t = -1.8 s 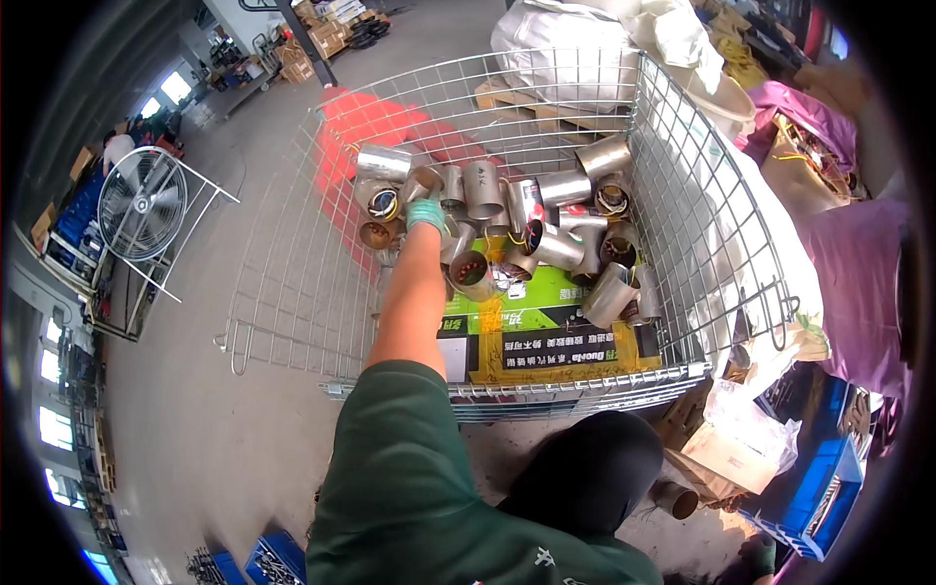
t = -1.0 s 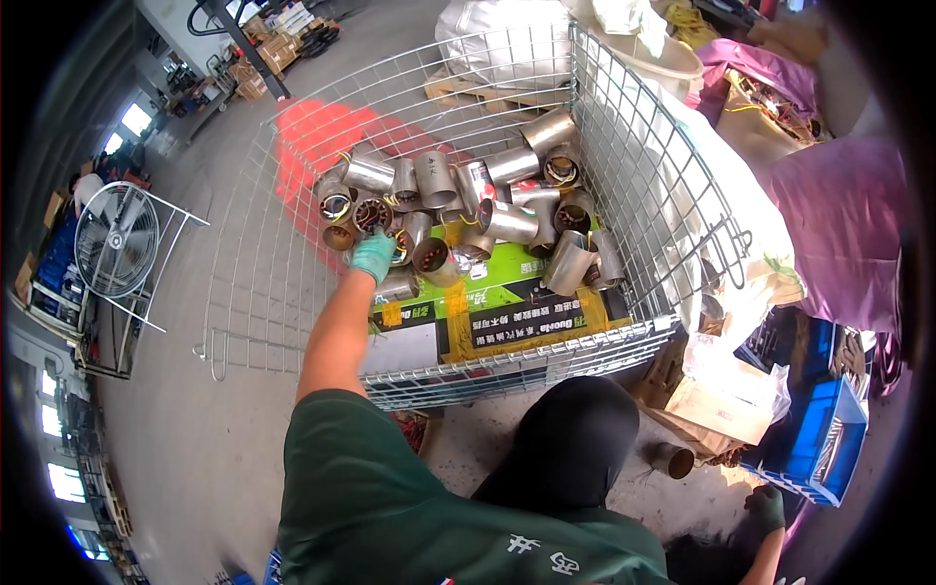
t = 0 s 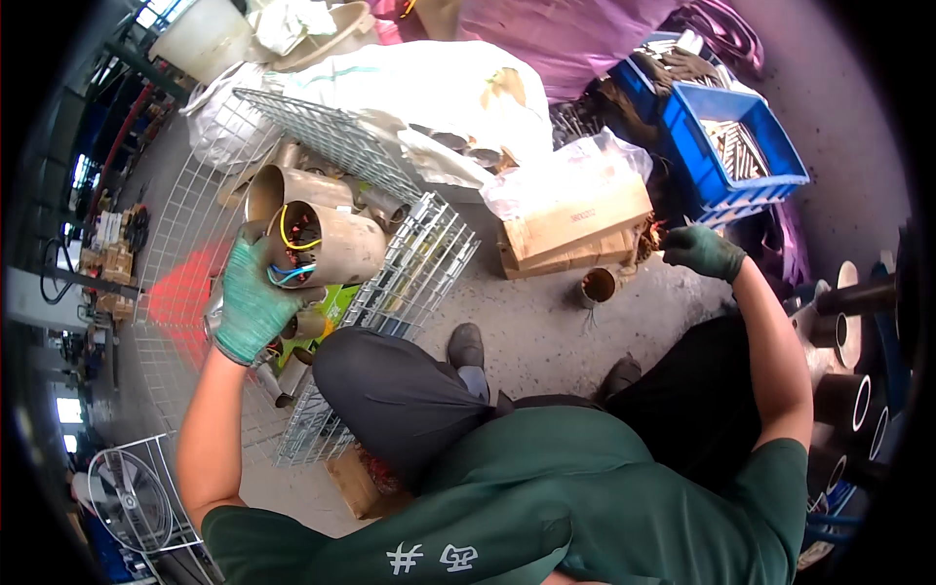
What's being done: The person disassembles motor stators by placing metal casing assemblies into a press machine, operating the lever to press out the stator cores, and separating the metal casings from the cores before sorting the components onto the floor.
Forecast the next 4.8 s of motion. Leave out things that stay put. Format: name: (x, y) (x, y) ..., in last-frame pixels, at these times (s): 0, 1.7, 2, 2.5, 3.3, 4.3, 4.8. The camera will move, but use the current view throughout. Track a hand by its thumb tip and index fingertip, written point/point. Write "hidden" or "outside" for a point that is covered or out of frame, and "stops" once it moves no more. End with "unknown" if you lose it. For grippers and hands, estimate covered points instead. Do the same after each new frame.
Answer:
pair of steel stator casings: (314, 231) (570, 305) stops
steel stator casing with coloured wires: hidden (367, 240) (349, 245) (449, 278) (528, 300) stops
bunch of three shiny stator casings: (332, 226) (332, 226) (332, 226) (332, 226) (332, 226) (328, 245) (350, 244)
left hand: (320, 293)/(296, 233) (361, 238)/(354, 221) (339, 229)/(335, 219) (430, 256)/(431, 245) (490, 300)/(488, 291) (308, 252)/(298, 240) (357, 227)/(355, 221)
right hand: (671, 257)/(667, 251) (696, 262)/(689, 261) (692, 265)/(686, 264) (684, 263)/(677, 260) (688, 265)/(681, 263) (701, 262)/(692, 257) (702, 262)/(694, 260)

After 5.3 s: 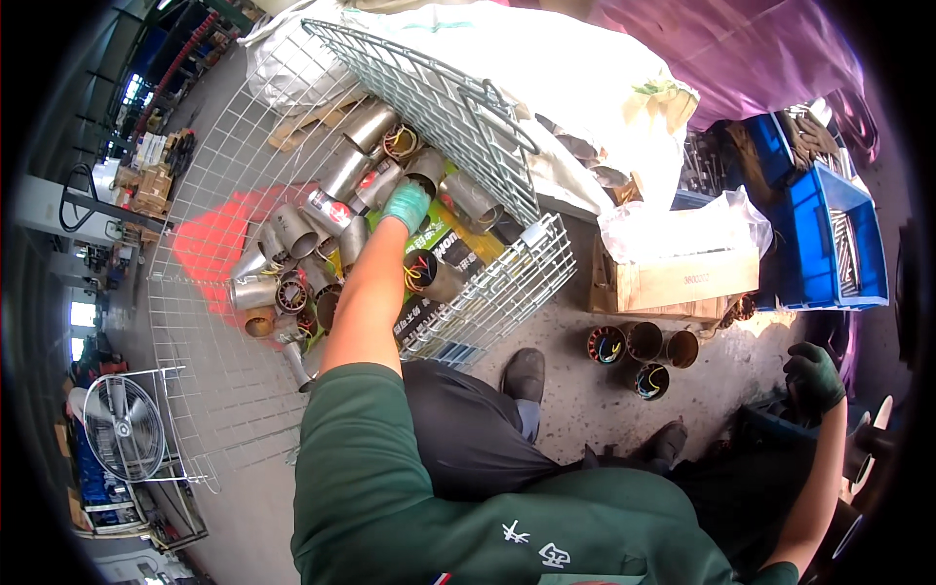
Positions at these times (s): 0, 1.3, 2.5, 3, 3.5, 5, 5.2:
bunch of three shiny stator casings: (426, 219) (417, 244) (390, 227) (638, 380) (719, 387) (707, 363) (707, 363)
bunch of three dull stator casings: hidden hidden hidden hidden hidden (466, 215) (477, 230)
left hand: (426, 200)/(425, 191) (424, 260)/(407, 214) (368, 227)/(361, 210) (602, 363)/(626, 334) (702, 397)/(713, 394) (451, 222)/(431, 205) (477, 230)/(466, 202)
right hand: (794, 363)/(787, 354) (794, 361)/(785, 352) (796, 370)/(789, 360) (792, 363)/(783, 351) (795, 392)/(789, 380) (787, 374)/(777, 364) (789, 376)/(781, 366)

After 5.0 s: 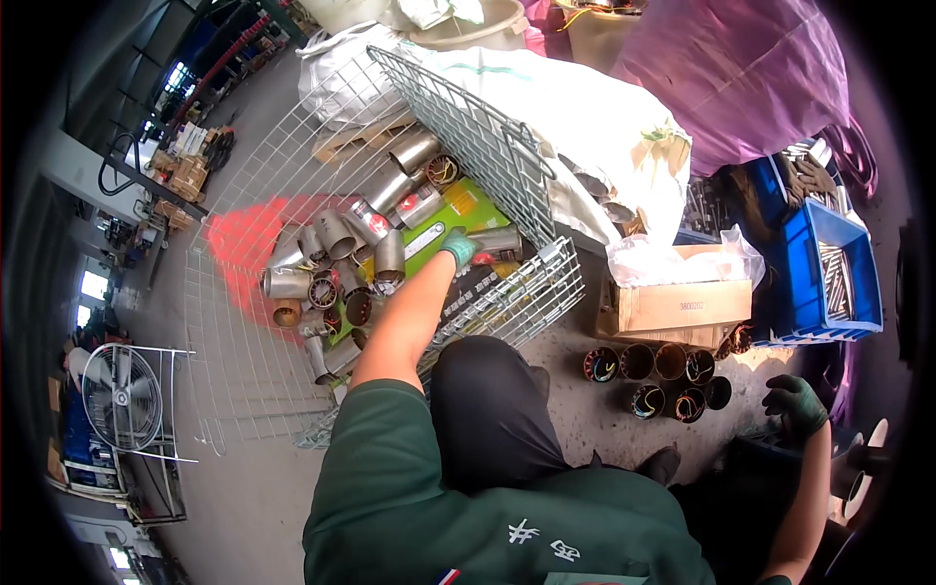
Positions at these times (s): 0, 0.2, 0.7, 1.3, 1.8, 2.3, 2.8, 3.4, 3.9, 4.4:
bunch of three dull stator casings: (494, 241) (504, 253) (434, 267) (444, 277) (444, 288) (441, 290) (453, 282) (448, 281) (367, 230) (687, 371)
left hand: (481, 245)/(465, 229) (504, 253)/(497, 227) (393, 270)/(399, 254) (416, 261)/(412, 252) (379, 300)/(373, 295) (393, 308)/(394, 297) (452, 304)/(476, 275) (453, 294)/(461, 285) (343, 225)/(346, 204) (674, 357)/(687, 363)
right hand: (777, 398)/(768, 391) (779, 401)/(772, 393) (784, 394)/(779, 386) (782, 390)/(776, 385) (791, 399)/(787, 387) (777, 389)/(773, 379) (781, 388)/(773, 380) (780, 392)/(774, 383) (779, 385)/(773, 375) (778, 394)/(771, 383)

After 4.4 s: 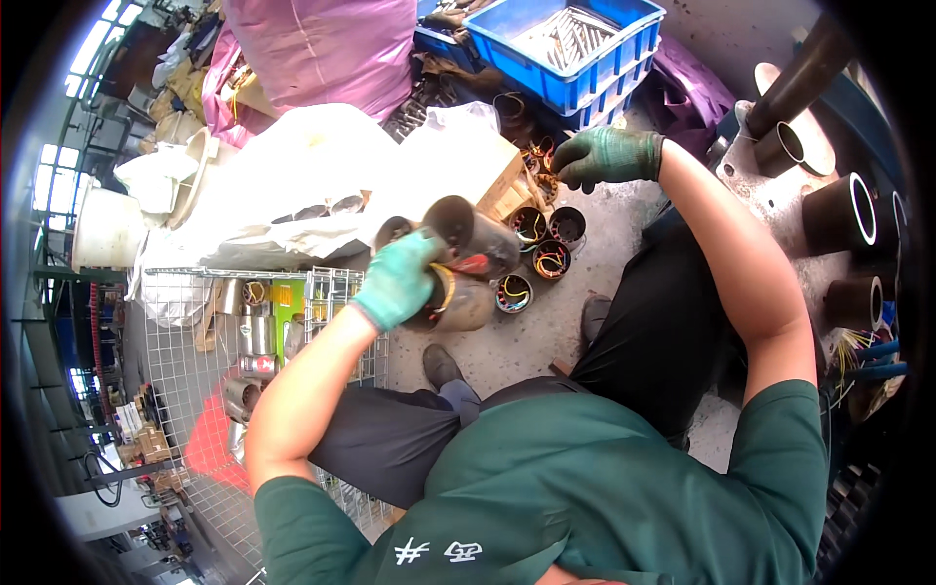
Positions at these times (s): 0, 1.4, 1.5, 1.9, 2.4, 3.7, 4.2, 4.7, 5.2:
bunch of three dull stator casings: (450, 263) (527, 238) stops
steel stator casing with blue-green label: (313, 456) (313, 456) (313, 456) (312, 456) (315, 446) (315, 380) (247, 362) (420, 247) (526, 179)
left hand: (428, 267)/(446, 257) (252, 415)/(249, 412) (272, 451)/(268, 451) (315, 465)/(310, 447) (318, 445)/(320, 443) (323, 393)/(323, 377) (257, 365)/(247, 361) (351, 232)/(361, 229) (468, 140)/(476, 139)
right hand: (564, 180)/(557, 178) (586, 170)/(578, 168) (581, 163)/(574, 160) (598, 148)/(591, 146) (612, 146)/(603, 145) (600, 156)/(592, 157) (588, 166)/(582, 164) (502, 264)/(470, 150) (574, 166)/(581, 127)

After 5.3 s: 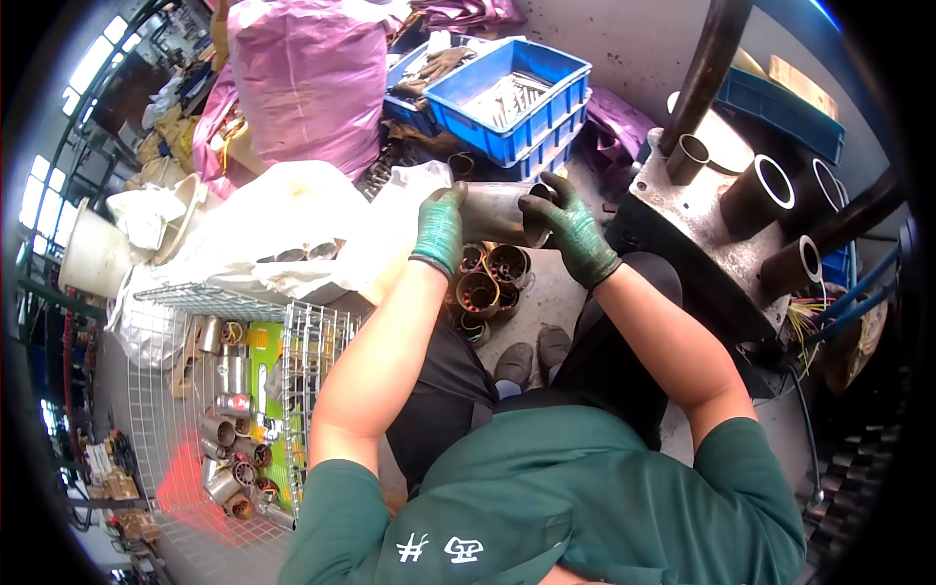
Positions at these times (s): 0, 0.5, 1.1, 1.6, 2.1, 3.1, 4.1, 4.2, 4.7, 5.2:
steel stator casing with blue-green label: (500, 214) (705, 240) (721, 277) (742, 268) (739, 255) (762, 271) (790, 164) stops
left hand: (462, 183)/(468, 187) (681, 195)/(686, 206) (661, 266)/(684, 236) (741, 305)/(753, 250) (724, 211)/(744, 252) (739, 236)/(745, 244) (717, 343)/(720, 331) (706, 351)/(710, 339) (692, 357)/(695, 345) (672, 354)/(677, 346)
right hand: (524, 198)/(538, 180) (718, 243)/(741, 229) (746, 290)/(739, 275) (770, 321)/(769, 299) (747, 350)/(755, 326) (779, 250)/(813, 221) (794, 148)/(814, 140) (783, 148)/(812, 139) (813, 251)/(849, 250) (773, 270)/(806, 271)

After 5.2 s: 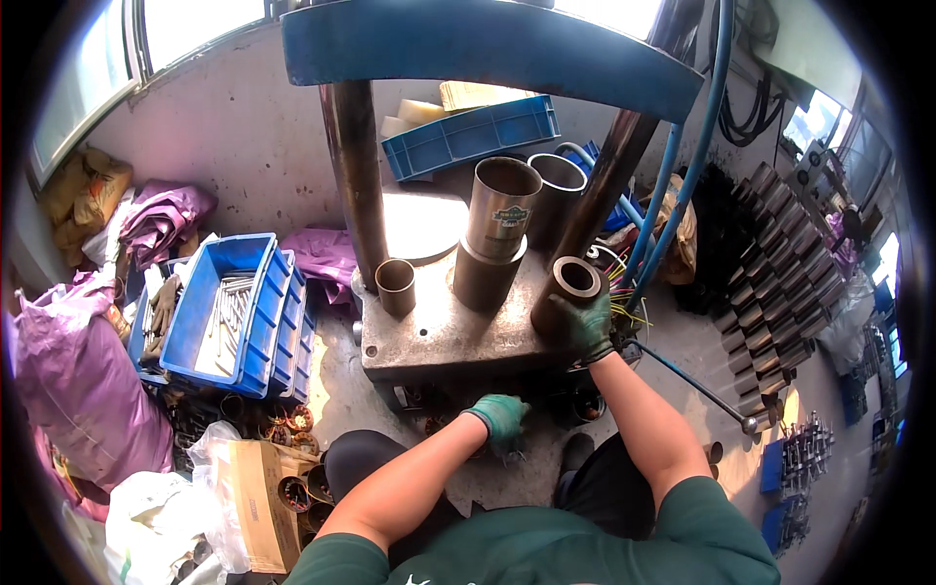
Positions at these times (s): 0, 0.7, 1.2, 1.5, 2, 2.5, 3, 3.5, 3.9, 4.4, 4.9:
thick-walled steel sleeve: (565, 297) (552, 174) (525, 139) (519, 140) (505, 156) stops
small thin-walled steel tube: (395, 287) (395, 287) (395, 287) (395, 287) (395, 287) (392, 285) (485, 163) (496, 107) (495, 105) (497, 115) (494, 124)
blue press lever with ball knob: (696, 383) (696, 383) (696, 383) (696, 383) (696, 383) (696, 382) (742, 332) (706, 391) (691, 404) stops
left hand: (520, 430)/(519, 416) (533, 422)/(530, 405) (536, 416)/(533, 400) (536, 420)/(532, 403) (475, 319)/(463, 288) (411, 286)/(384, 274) (524, 192)/(461, 128) (528, 130)/(471, 107) (525, 130)/(469, 104) (528, 136)/(471, 112) (526, 146)/(470, 123)
right hand: (551, 299)/(585, 266) (541, 174)/(584, 125) (514, 110)/(546, 83) (503, 129)/(535, 104) (650, 352)/(654, 341) (719, 393)/(726, 387) (730, 246)/(743, 222) (687, 444)/(689, 433) (668, 470)/(679, 469) stops

